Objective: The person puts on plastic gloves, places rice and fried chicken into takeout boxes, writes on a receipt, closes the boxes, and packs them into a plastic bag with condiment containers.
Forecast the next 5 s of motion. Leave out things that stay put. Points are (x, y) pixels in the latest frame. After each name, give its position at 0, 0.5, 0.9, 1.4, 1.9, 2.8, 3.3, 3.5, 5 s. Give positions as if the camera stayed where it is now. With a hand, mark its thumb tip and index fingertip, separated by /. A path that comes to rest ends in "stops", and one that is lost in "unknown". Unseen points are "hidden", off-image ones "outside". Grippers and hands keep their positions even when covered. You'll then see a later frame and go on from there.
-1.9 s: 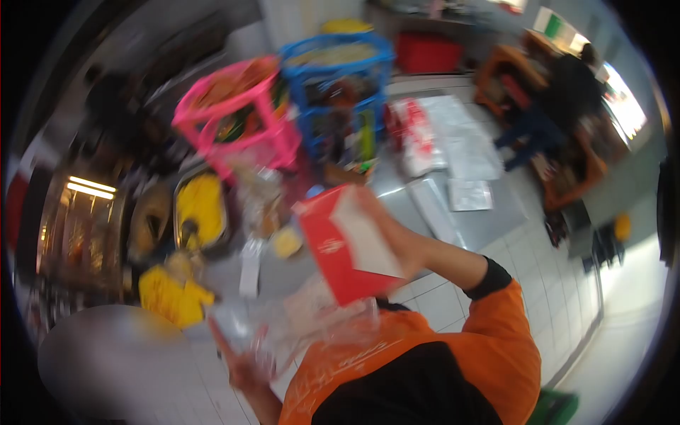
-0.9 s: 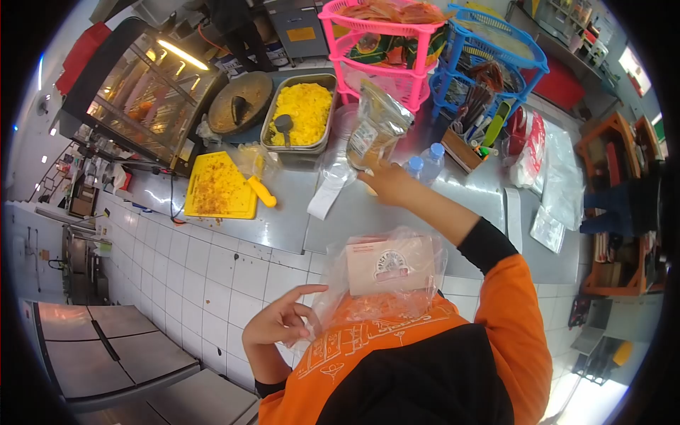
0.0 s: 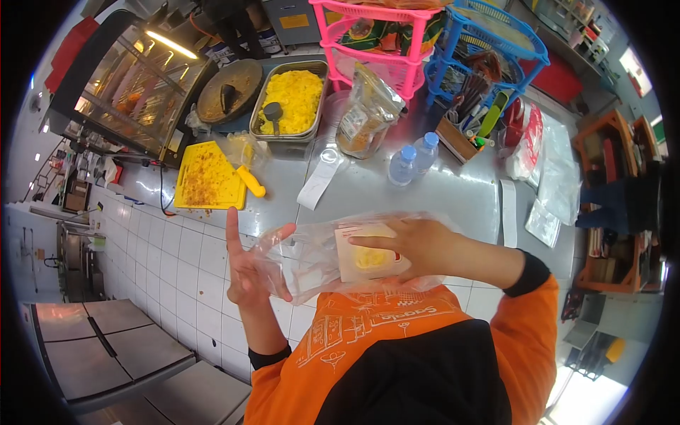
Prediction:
stack of red and white takeout boxes: (379, 250) (379, 250) (379, 250) (379, 250) (377, 238) (390, 220) (390, 206) (383, 209) (492, 254)
clear plastic carrier bag: (351, 255) (369, 243) (384, 242) (384, 252) (380, 251) (363, 243) (374, 231) (370, 221) (472, 235)
small cup of yellow sauce: (371, 253) (373, 243) (376, 249) (379, 255) (382, 262) hidden hidden hidden (451, 173)
left hand: (243, 288)/(233, 206) (342, 283)/(319, 222) (383, 263)/(383, 253) (369, 263)/(369, 227) (382, 263)/(382, 248) (377, 242)/(383, 215) (381, 225)/(382, 211) (369, 221)/(368, 213) (458, 103)/(445, 97)
right hand: (386, 274)/(365, 237) (417, 264)/(416, 221) (398, 257)/(405, 221) (381, 276)/(375, 251) (406, 251)/(393, 224) (362, 252)/(337, 230) (386, 238)/(383, 183) (420, 198)/(401, 186) (515, 238)/(500, 197)

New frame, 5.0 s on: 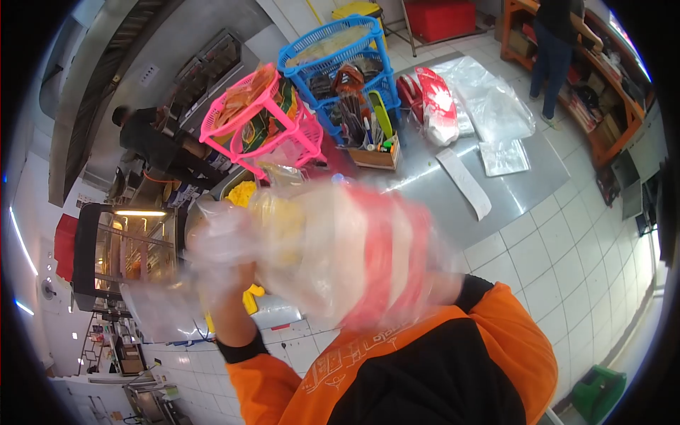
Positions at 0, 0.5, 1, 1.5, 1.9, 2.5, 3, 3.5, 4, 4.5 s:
stack of red and white takeout boxes: (367, 255) (333, 294) (337, 302) (344, 284) (345, 286) (351, 274) stops
clear plastic carrier bag: (329, 255) (300, 297) (328, 297) (350, 289) (344, 295) (353, 279) (361, 276) (351, 269) (347, 266) (349, 274)
small cup of yellow sauce: (282, 228) (279, 306) hidden hidden hidden hidden hidden (337, 279) stops
thin white zip tie: hidden hidden hidden (404, 214) (393, 217) (375, 222) (339, 258) (342, 264) (329, 275) (339, 274)
left hand: (234, 200)/(238, 195) (254, 283)/(250, 282) (288, 285)/(286, 274) (327, 287)/(327, 278) (325, 307)/(326, 299) (333, 294)/(330, 278) (332, 283)/(333, 268) (335, 271)/(331, 260) (332, 265)/(336, 259) (332, 273)/(332, 266)
right hand: (406, 220)/(357, 204) (374, 135)/(369, 133) (382, 136)/(382, 136) (414, 205)/(415, 202) (395, 226)/(394, 224) (375, 223)/(373, 220) (342, 263)/(335, 258) (350, 268)/(345, 260) (341, 283)/(333, 282) (346, 274)/(344, 245)

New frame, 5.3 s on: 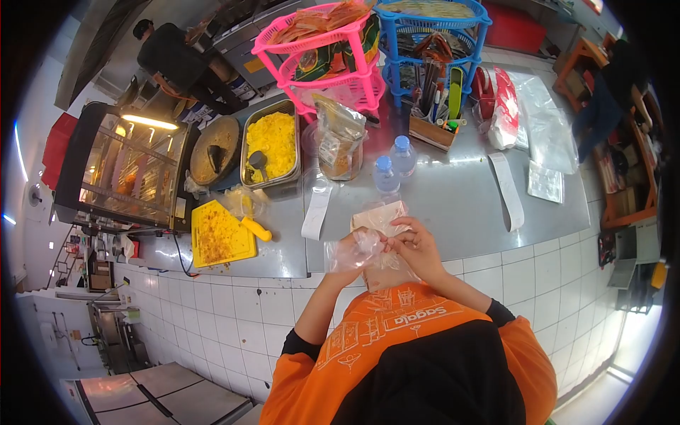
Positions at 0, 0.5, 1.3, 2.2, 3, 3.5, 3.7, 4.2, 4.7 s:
clear plastic carrier bag: (376, 244) (374, 246) (377, 237) (368, 230) stops
long white paper receipt: (508, 191) (508, 191) (506, 184) (504, 191) (499, 198) (490, 182) (484, 172) (492, 154) (491, 155)
pack of red and white plastic bags: (504, 109) (504, 109) (504, 109) (504, 109) (503, 115) (545, 120) stops
thin white zip tie: (385, 242) (401, 229) hidden hidden hidden hidden hidden hidden hidden
piece of clear tape: hidden hidden hidden hidden hidden hidden (505, 96) (519, 146) (502, 146)
left hand: (382, 249)/(380, 243) (389, 248)/(384, 238) (440, 232)/(426, 224) (506, 183)/(500, 175) (501, 183)/(495, 173) (493, 169)/(490, 163) (495, 159)/(491, 158) (503, 142)/(500, 141) (499, 118)/(497, 131)
right hand: (391, 242)/(393, 228) (410, 237)/(412, 231) (509, 215)/(521, 200) (507, 215)/(512, 215) (519, 135)/(521, 119) (566, 151)/(578, 151) (510, 107)/(511, 101) (524, 154)/(523, 157) (516, 165)/(515, 169)

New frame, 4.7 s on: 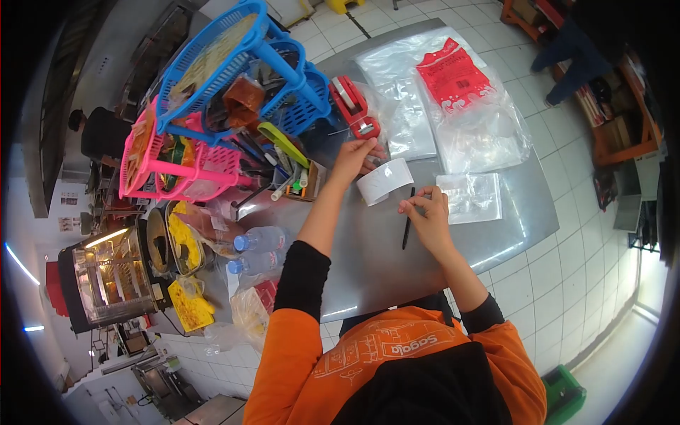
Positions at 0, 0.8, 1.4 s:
long white paper receipt: (385, 181) (272, 331) (279, 344)
left hand: (373, 136)/(380, 150) (232, 321)/(243, 314) (261, 348)/(267, 340)
right hand: (403, 205)/(405, 208) (321, 326)/(321, 323) (293, 344)/(301, 340)

